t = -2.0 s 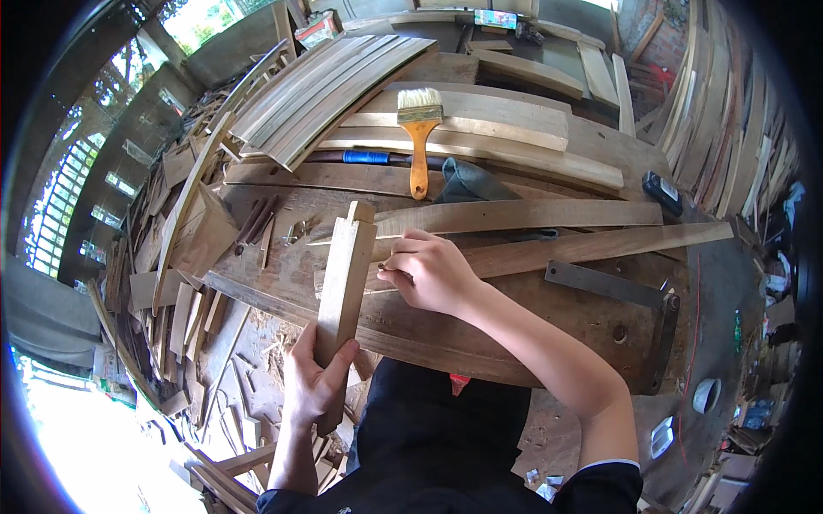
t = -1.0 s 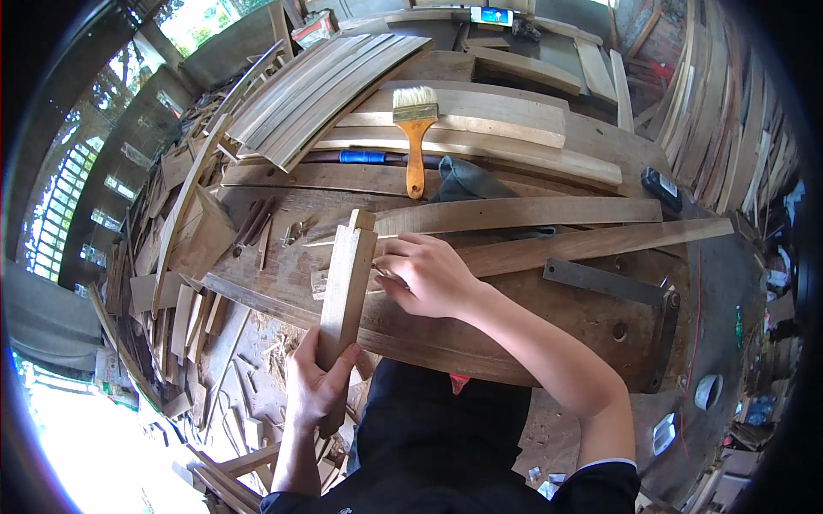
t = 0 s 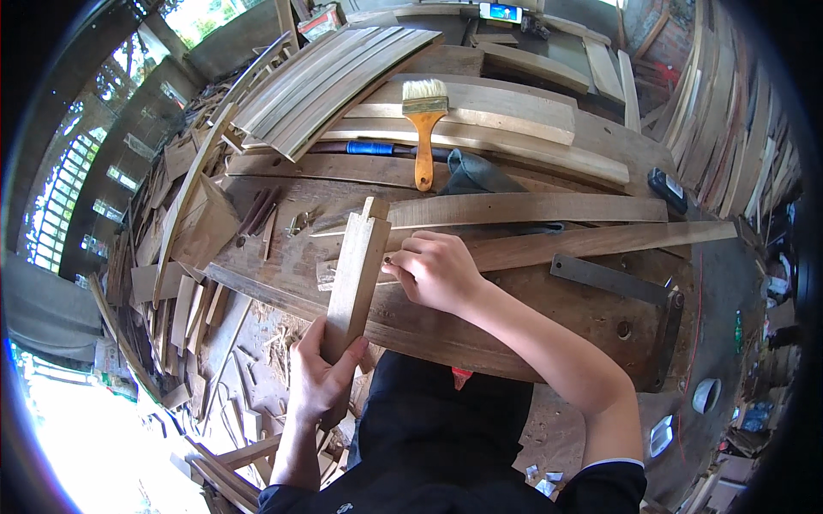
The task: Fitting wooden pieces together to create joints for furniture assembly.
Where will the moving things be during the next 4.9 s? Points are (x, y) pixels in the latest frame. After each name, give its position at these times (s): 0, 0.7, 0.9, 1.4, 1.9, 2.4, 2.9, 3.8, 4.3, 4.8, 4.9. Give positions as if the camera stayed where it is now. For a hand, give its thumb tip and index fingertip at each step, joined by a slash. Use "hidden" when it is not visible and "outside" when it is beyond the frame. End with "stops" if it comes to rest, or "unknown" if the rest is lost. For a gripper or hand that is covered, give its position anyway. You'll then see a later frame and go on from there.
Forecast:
wooden rail with tenon ends: (348, 303) (350, 307) (351, 306) (353, 306) (357, 307) (347, 287) (337, 299) (341, 293) (336, 296) (326, 303) (310, 305)
small metal screw: (387, 261) (388, 262) (389, 261) (388, 262) (389, 262) (389, 262) (389, 262) (389, 262) (382, 262) (403, 293) (405, 300)
left hand: (363, 341)/(348, 332) (364, 344)/(348, 334) (362, 345)/(347, 336) (365, 343)/(350, 336) (369, 343)/(354, 338) (361, 328)/(341, 322) (347, 327)/(325, 316) (351, 331)/(332, 317) (349, 333)/(330, 325) (342, 345)/(328, 334) (328, 344)/(315, 341)
right hand: (388, 267)/(395, 267) (389, 272)/(398, 267) (393, 267)/(399, 267) (396, 264)/(398, 264) (398, 267)/(403, 266) (441, 201)/(444, 192) (454, 191)/(454, 182) (445, 198)/(444, 198) (392, 264)/(389, 263) (407, 279)/(397, 282) (420, 295)/(408, 299)

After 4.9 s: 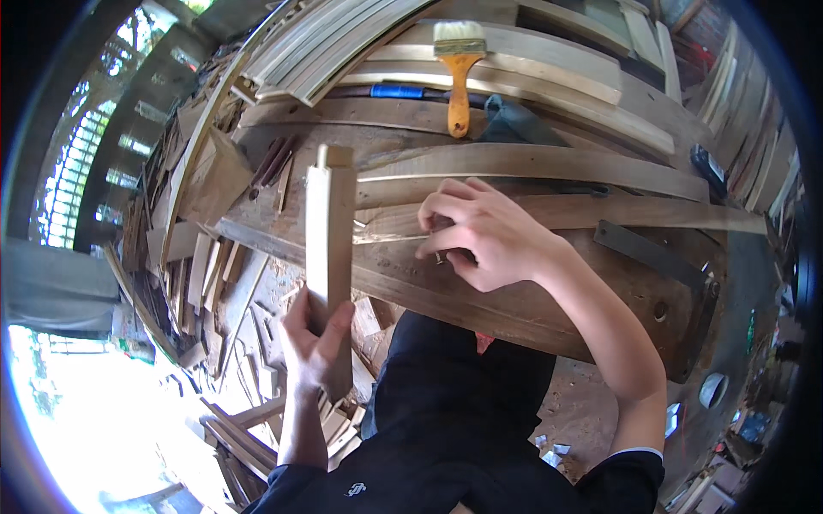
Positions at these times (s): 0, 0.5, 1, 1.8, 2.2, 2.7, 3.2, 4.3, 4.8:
wooden rail with tenon ends: (329, 260) (305, 194) (297, 219) stops
small metal screw: (437, 257) (431, 214) (405, 197) hidden hidden hidden hidden hidden hidden
left hand: (348, 303)/(334, 299) (318, 206)/(293, 199) (410, 200)/(401, 184) (425, 206)/(421, 199) (423, 209)/(422, 199) (422, 208)/(421, 197) (436, 218)/(437, 204) (401, 226)/(398, 195) (399, 223)/(402, 204)
right hand: (453, 252)/(440, 256) (458, 221)/(455, 213) (427, 206)/(416, 195) (448, 210)/(432, 202) (445, 208)/(430, 205) (443, 210)/(432, 205) (451, 208)/(440, 191) (418, 226)/(410, 218) (415, 225)/(418, 219)

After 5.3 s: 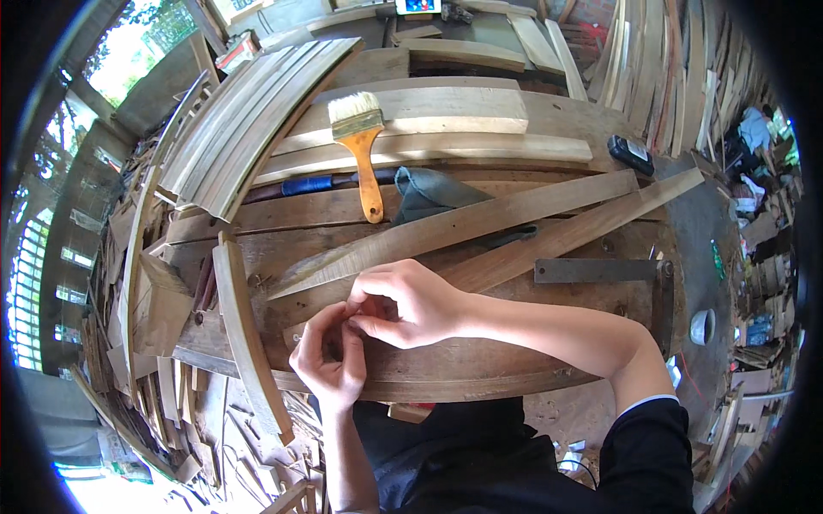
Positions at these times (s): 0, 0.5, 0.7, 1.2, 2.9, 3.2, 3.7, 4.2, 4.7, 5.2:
left hand: (346, 323)/(340, 304) (342, 326)/(335, 303) (342, 325)/(336, 304) (346, 326)/(346, 307) (358, 317)/(352, 312) (368, 314)/(361, 306) (369, 321)/(363, 306) (368, 317)/(359, 313) (369, 316)/(359, 308) (284, 385)/(255, 365)
right hand: (362, 326)/(363, 312) (365, 323)/(354, 314) (365, 320)/(360, 314) (371, 319)/(367, 312) (371, 321)/(364, 312) (383, 314)/(374, 313) (383, 318)/(382, 312) (381, 319)/(372, 312) (381, 308)/(378, 307) (372, 310)/(367, 301)

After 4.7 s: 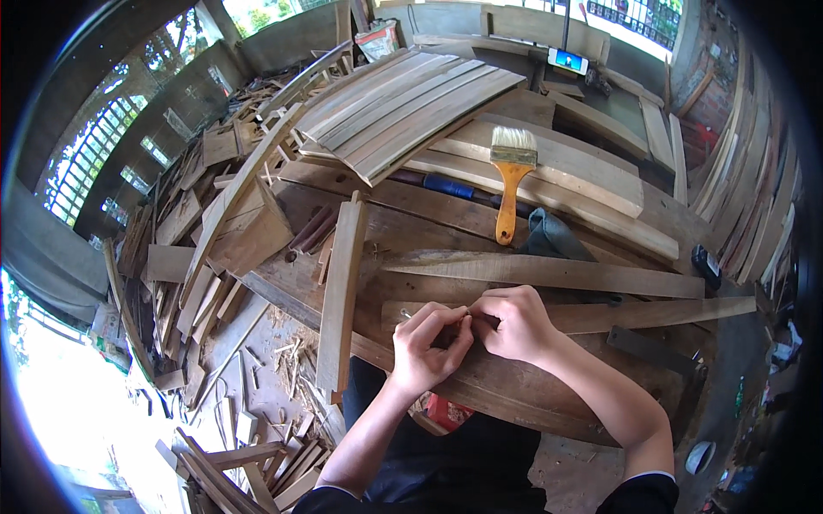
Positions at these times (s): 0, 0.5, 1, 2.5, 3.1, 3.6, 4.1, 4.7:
wooden rail with tenon ends: (339, 296) (339, 296) (326, 280) (372, 342) (290, 306) (270, 310) (438, 325) (346, 280)
left hand: (467, 320)/(463, 310) (375, 348)/(362, 320) (336, 346)/(298, 311) (374, 427)/(346, 394) (335, 422)/(295, 378) (310, 423)/(272, 376) (410, 399)/(386, 354) (332, 337)/(310, 301)
right hand: (476, 319)/(474, 317) (467, 318)/(466, 308) (504, 267)/(505, 269) (513, 248)/(513, 249) (509, 260)/(513, 265) (509, 262)/(513, 265) (574, 230)/(568, 228) (530, 245)/(529, 247)

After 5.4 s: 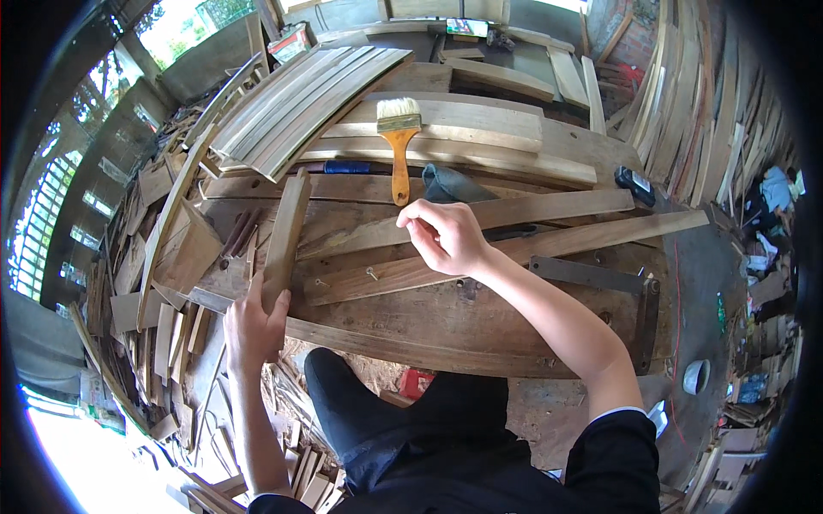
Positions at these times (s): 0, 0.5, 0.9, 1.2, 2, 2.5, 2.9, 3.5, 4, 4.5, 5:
wooden rail with tenon ends: (282, 254) (280, 260) (277, 266) stops
left hand: (285, 295)/(261, 274) (293, 297)/(268, 279) (284, 305)/(260, 282) (291, 307)/(266, 285) (260, 257)/(251, 252) (264, 247)/(262, 243) (307, 271)/(304, 267) (382, 279)/(371, 261) (378, 276)/(374, 274) (378, 278)/(374, 278) (378, 281)/(373, 281)
right hand: (409, 223)/(408, 226) (403, 231)/(401, 233) (406, 233)/(403, 235) (404, 234)/(402, 238) (410, 232)/(408, 235) (409, 236)/(408, 238) (405, 241)/(398, 233) (436, 253)/(434, 246) (433, 249)/(434, 244) (430, 250)/(430, 245) (426, 252)/(428, 245)

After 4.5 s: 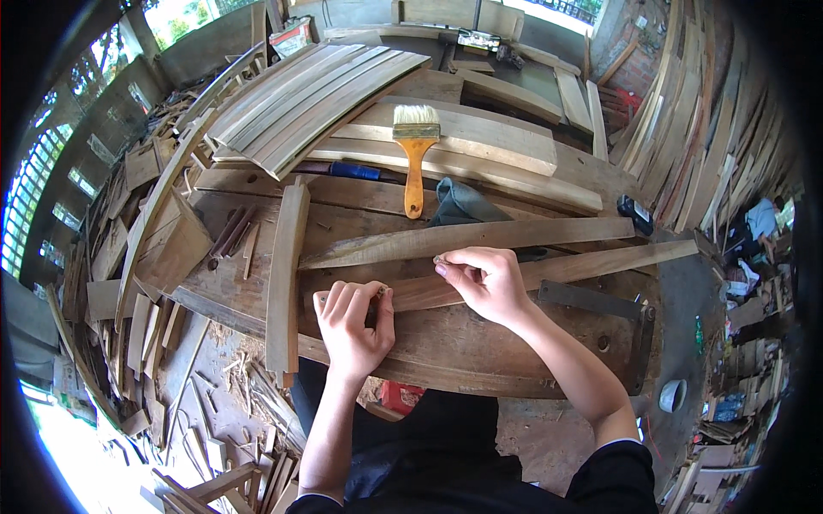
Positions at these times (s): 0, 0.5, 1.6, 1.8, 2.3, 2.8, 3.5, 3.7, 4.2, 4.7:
small metal screw: (438, 260) (438, 261) (446, 275) (449, 275) (449, 277) (444, 280) (443, 281) stops
right hand: (440, 267)/(440, 261) (437, 268)/(439, 260) (441, 284)/(446, 282) (445, 285)/(449, 285) (444, 288)/(446, 288) (439, 291)/(445, 290) (439, 293)/(442, 290) stops

